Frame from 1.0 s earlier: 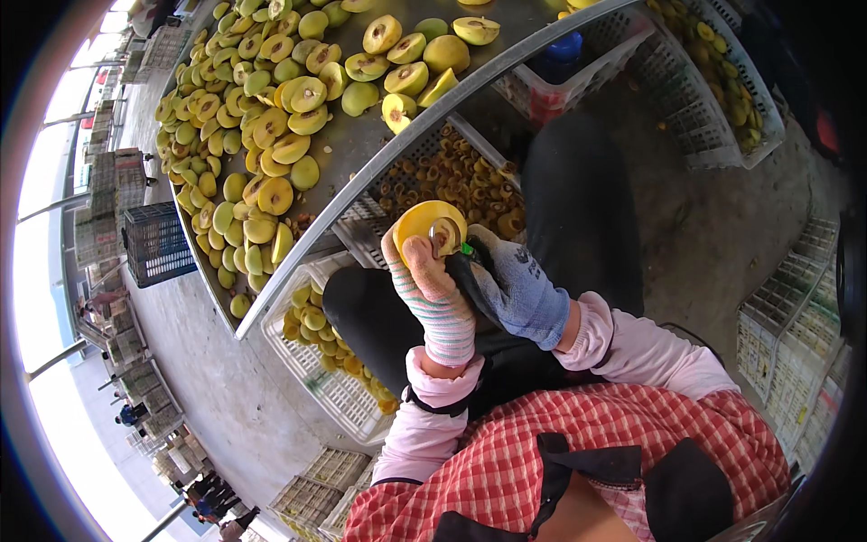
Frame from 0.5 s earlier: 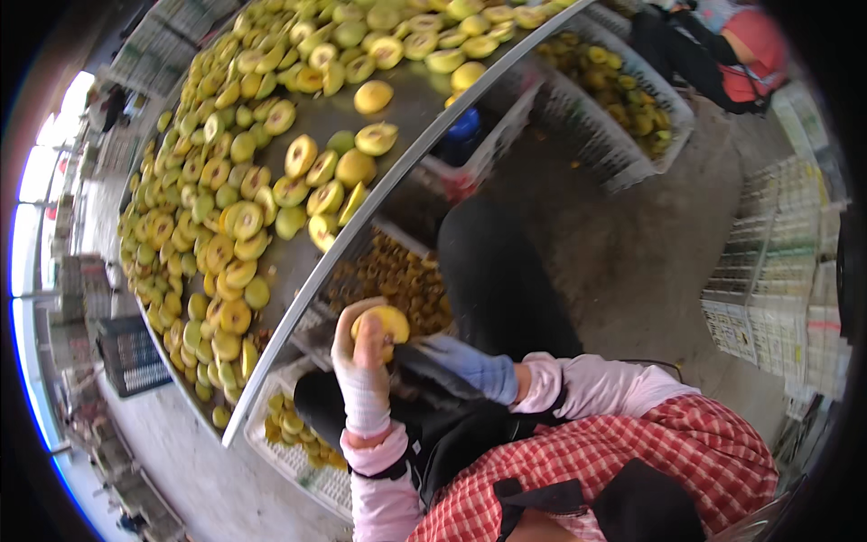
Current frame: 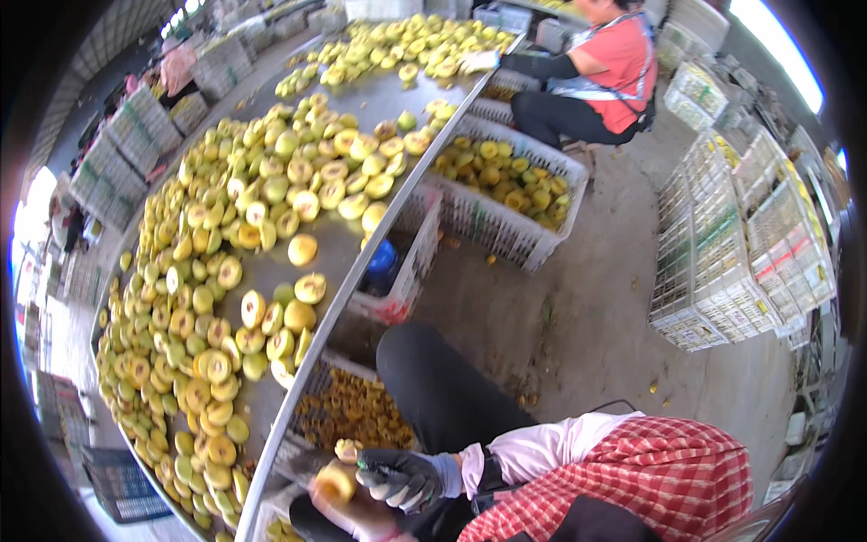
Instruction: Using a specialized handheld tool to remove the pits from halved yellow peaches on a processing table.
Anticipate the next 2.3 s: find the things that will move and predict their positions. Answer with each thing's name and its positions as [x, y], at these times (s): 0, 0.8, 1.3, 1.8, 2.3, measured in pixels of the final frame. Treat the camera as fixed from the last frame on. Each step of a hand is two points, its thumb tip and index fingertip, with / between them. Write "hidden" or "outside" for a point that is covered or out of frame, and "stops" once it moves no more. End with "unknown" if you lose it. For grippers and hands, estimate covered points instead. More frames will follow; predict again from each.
metal pitting tool with green collar: [363, 462] [348, 435] [332, 428] [359, 475] [365, 480]
yellow-green peach half: [237, 430] [249, 435] [324, 460] [326, 474] [340, 471]
left hand: [308, 489]/[322, 473] [265, 428]/[232, 419] [308, 458]/[312, 447] [315, 472]/[315, 461] [328, 468]/[328, 461]
right hand: [364, 451]/[378, 472] [352, 437]/[365, 464] [335, 453]/[332, 442] [359, 483]/[362, 470] [372, 470]/[377, 498]

